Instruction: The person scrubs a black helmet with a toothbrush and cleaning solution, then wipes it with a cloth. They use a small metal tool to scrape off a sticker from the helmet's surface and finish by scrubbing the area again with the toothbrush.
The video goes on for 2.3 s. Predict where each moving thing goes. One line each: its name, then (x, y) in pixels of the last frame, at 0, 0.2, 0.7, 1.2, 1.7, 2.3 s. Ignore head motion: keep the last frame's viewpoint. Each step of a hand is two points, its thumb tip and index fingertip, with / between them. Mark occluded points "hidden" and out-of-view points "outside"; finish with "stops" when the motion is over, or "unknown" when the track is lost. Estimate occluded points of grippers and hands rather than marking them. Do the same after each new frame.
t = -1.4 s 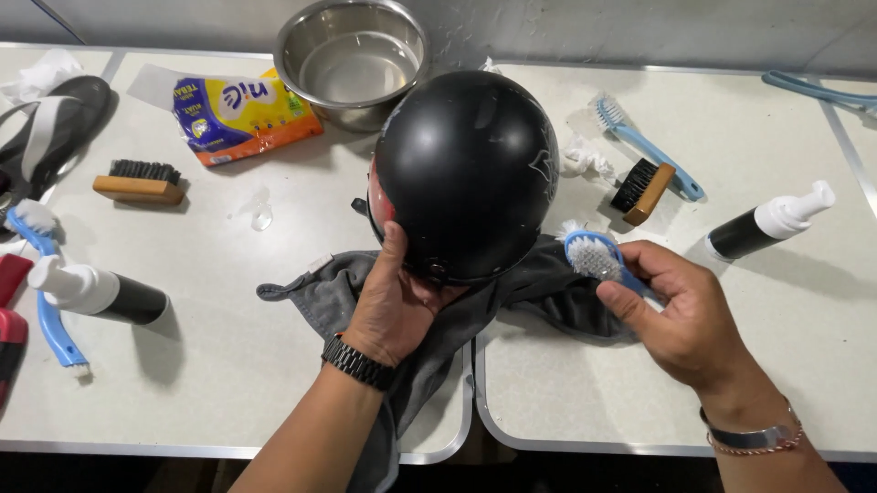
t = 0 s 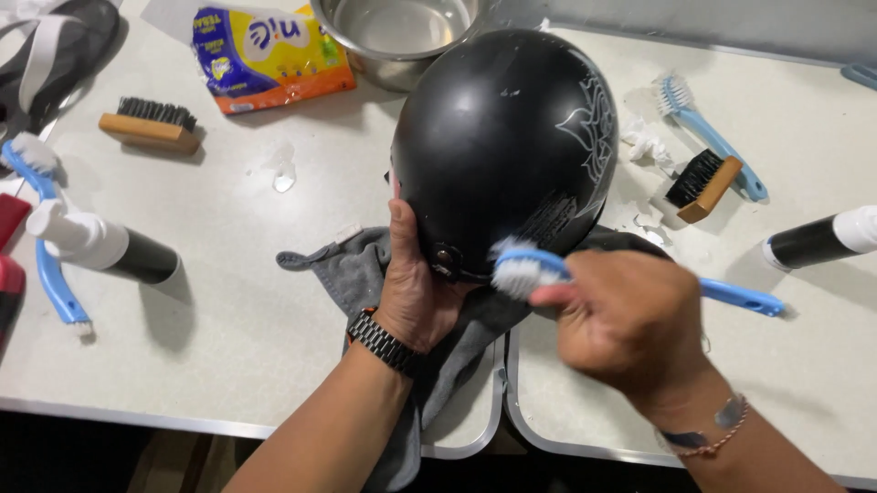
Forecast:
blue long-handled brush with white bristles: (630, 285) (664, 265) (649, 268) (666, 235) (665, 229) (696, 187)
left hand: (398, 203)/(421, 162) (413, 198)/(425, 154) (428, 209)/(476, 195) (449, 215)/(478, 189) (488, 255)/(488, 197) (499, 259)/(501, 195)
right hand: (532, 277)/(575, 316) (614, 240)/(604, 276) (554, 258)/(581, 292) (580, 223)/(593, 267) (594, 217)/(566, 249) (596, 159)/(568, 189)

